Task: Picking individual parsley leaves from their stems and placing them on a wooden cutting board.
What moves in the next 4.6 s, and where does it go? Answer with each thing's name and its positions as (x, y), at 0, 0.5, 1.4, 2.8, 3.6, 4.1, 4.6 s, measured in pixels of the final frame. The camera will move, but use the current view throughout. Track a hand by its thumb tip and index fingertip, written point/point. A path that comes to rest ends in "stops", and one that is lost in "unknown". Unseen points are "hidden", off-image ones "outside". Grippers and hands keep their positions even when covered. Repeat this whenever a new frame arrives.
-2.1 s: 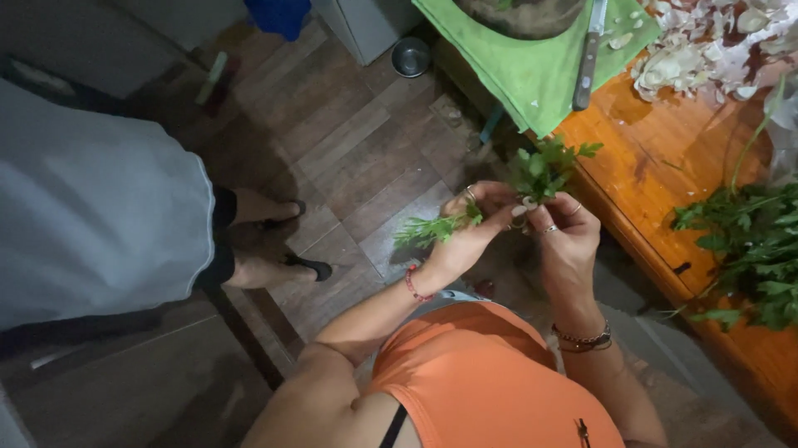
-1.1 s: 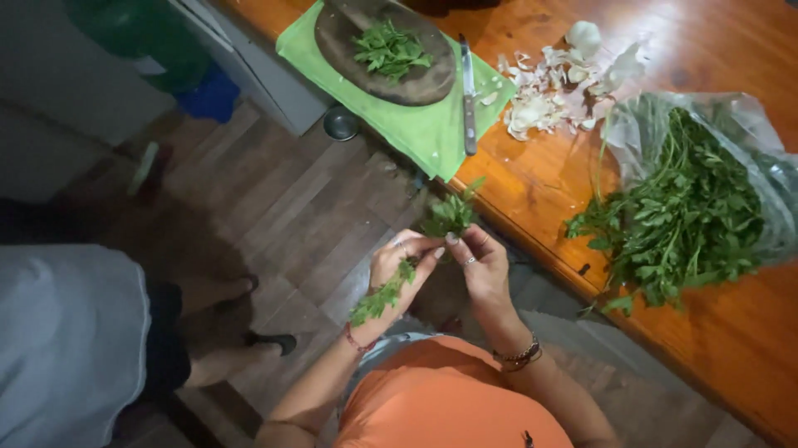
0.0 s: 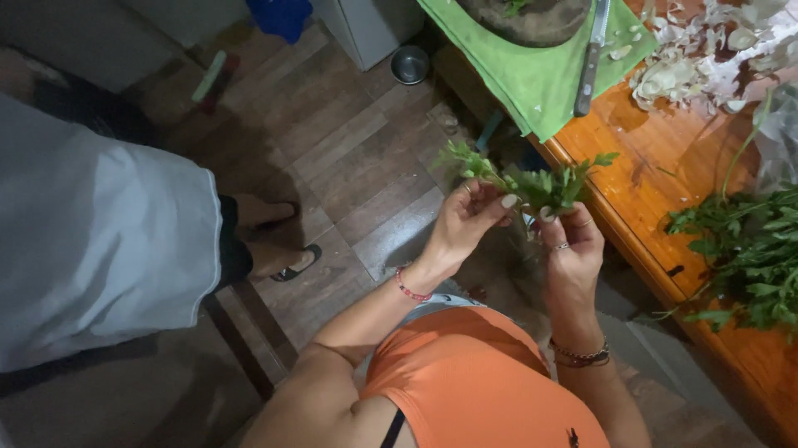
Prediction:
long-stemmed parsley sprig: (544, 189) (538, 198) (544, 255) (516, 294) (721, 38) stops
small handful of parsley leaves: (471, 163) (476, 153) (488, 247) hidden outside outside outside
left hand: (510, 200)/(505, 195) (469, 169)/(431, 132) (505, 269)/(508, 247) (525, 85)/(526, 87) outside outside outside
right hand: (544, 211)/(547, 210) (547, 221)/(551, 218) (512, 264)/(510, 253) (605, 304)/(594, 298) (745, 75)/(791, 31) outside outside

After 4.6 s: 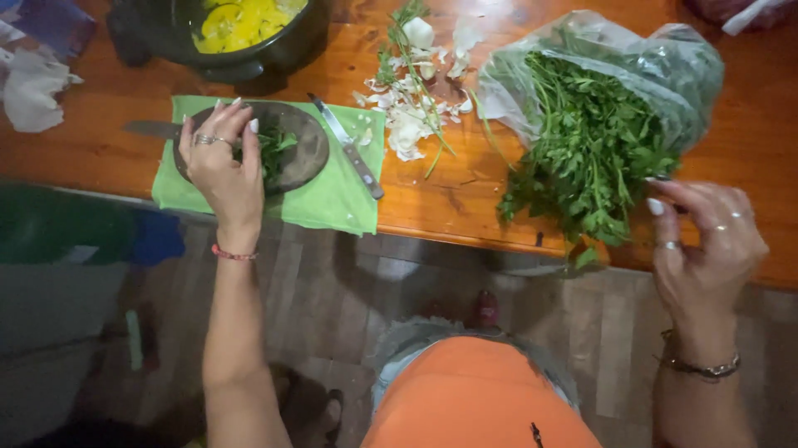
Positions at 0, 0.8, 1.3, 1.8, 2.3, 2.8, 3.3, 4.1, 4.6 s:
large parsley bunch: (586, 149) (585, 145) (577, 137) (577, 136) (582, 131) (589, 127) stops
left hand: (246, 122)/(253, 112) (554, 214)/(561, 207) (579, 161)/(584, 143) (600, 137)/(591, 128) (580, 133)/(581, 127) (608, 159)/(603, 153) (603, 163)/(595, 157) (601, 175)/(592, 173) (596, 170)/(592, 168)
right hand: (661, 194)/(659, 188) (623, 169)/(617, 170) (603, 134)/(611, 124) (598, 144)/(599, 142) (617, 158)/(634, 149) (599, 157)/(603, 144) (598, 169)/(607, 157) (603, 167)/(605, 163) (600, 165)/(610, 146)

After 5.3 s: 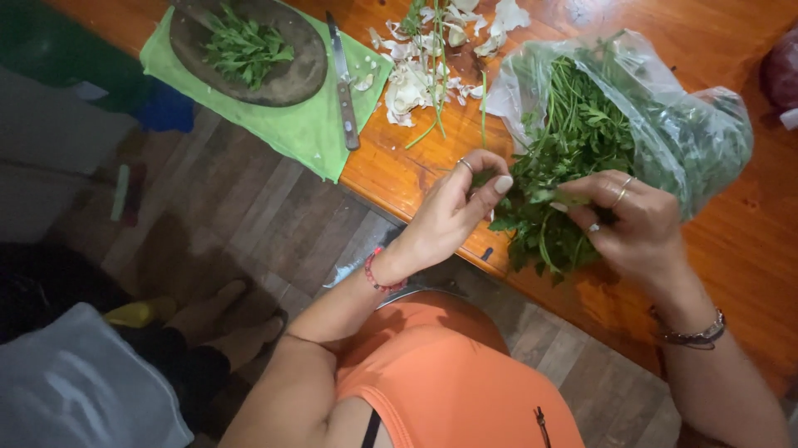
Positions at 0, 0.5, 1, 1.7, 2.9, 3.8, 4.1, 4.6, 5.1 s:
large parsley bunch: (574, 159) (575, 160) (572, 156) (585, 151) (594, 149) (594, 149) (595, 149) (604, 149) (591, 162)
left hand: (505, 182)/(505, 181) (540, 205)/(524, 201) (546, 191)/(523, 198) (452, 171)/(459, 190) (527, 208)/(523, 195) (516, 214)/(519, 213) (493, 182)/(505, 173) (524, 211)/(517, 215) (547, 246)/(523, 252)
right hand: (573, 200)/(561, 193) (548, 199)/(555, 196) (562, 191)/(555, 193) (566, 193)/(571, 184) (547, 186)/(543, 186) (535, 198)/(533, 196) (539, 196)/(541, 198) (539, 209)/(533, 202) (589, 167)/(581, 171)

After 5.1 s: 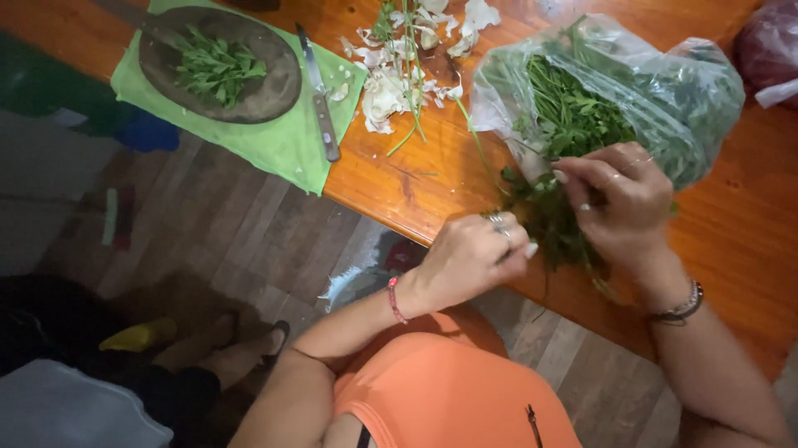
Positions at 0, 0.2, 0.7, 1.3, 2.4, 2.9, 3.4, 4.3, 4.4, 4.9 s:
large parsley bunch: (569, 159) (569, 161) (569, 163) (578, 163) (564, 159) (569, 161) (563, 158) (561, 159) (562, 159) (553, 154)
clear plastic parsley bag: (636, 90) (636, 90) (636, 90) (637, 86) (640, 78) (642, 76) (641, 74) (639, 75) stops
left hand: (531, 246)/(509, 254) (489, 200)/(468, 226) (448, 181)/(469, 204) (552, 219)/(556, 210) (595, 146)/(586, 143) (604, 180)/(601, 161) (582, 164)/(583, 169) (558, 171)/(558, 155) (549, 172)/(555, 142) (555, 204)/(529, 202)
right hand: (568, 164)/(559, 169) (598, 173)/(605, 148) (594, 172)/(562, 169) (621, 175)/(675, 142) (644, 146)/(662, 138) (652, 141)/(661, 137) (639, 145)/(656, 135) (644, 136)/(636, 129) (635, 146)/(635, 141) (608, 174)/(588, 139)

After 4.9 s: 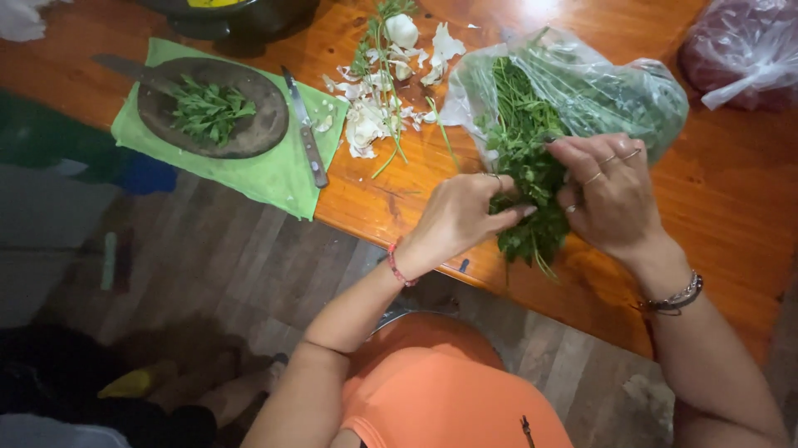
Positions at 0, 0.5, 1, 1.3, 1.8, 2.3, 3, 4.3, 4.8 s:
large parsley bunch: (526, 164) (517, 166) (524, 167) (522, 172) (525, 183) stops
clear plastic parsley bag: (589, 90) (589, 90) (559, 73) (538, 65) (567, 55) stops
leafy parsley sprig: hidden hidden (571, 120) (565, 108) (546, 25) (603, 50) (577, 86) (546, 67) (547, 72)
left hand: (529, 208)/(507, 209) (475, 153)/(472, 157) (466, 156)/(457, 162) (485, 140)/(490, 112) (541, 79)/(516, 94) (573, 97)/(560, 77) (550, 139)/(537, 96) (535, 117)/(508, 145) (540, 129)/(530, 126)
right hand: (576, 177)/(553, 147) (569, 169)/(536, 143) (565, 112)/(573, 102) (568, 95)/(578, 92) (684, 59)/(674, 20) (580, 111)/(590, 84) (574, 136)/(612, 75) (582, 120)/(583, 116) (588, 118)/(587, 109)

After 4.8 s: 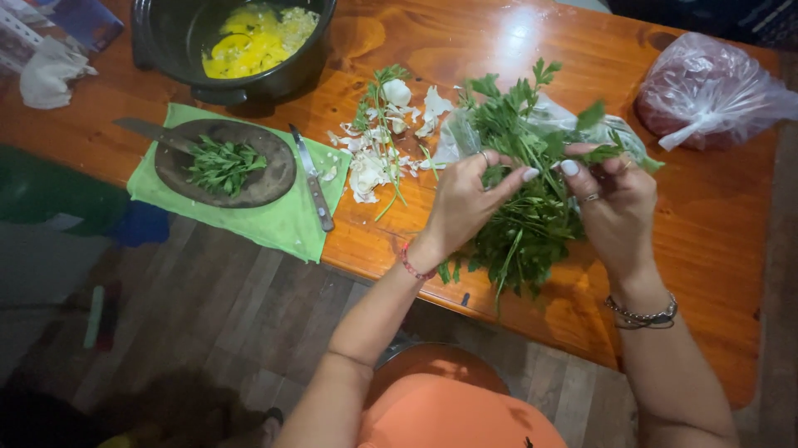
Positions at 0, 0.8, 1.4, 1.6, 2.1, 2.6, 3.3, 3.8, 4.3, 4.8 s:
leafy parsley sprig: (530, 127) (522, 128) (508, 131) (515, 136) (527, 137) (531, 137) (510, 155) (510, 153) (523, 155) (517, 145)
left hand: (529, 174)/(520, 171) (533, 176)/(527, 173) (525, 179)/(531, 163) (525, 194)/(542, 165) (517, 174)/(527, 158) (500, 177)/(503, 176) (501, 170)/(498, 167) (502, 172)/(518, 174) (513, 189)/(527, 170) (524, 184)/(516, 194)
right hand: (569, 164)/(567, 156) (542, 182)/(563, 148) (538, 184)/(563, 154) (540, 179)/(566, 156) (555, 167)/(569, 156) (568, 173)/(573, 164) (556, 180)/(549, 178) (550, 183)/(550, 177) (546, 184)/(553, 179) (552, 180)/(558, 175)

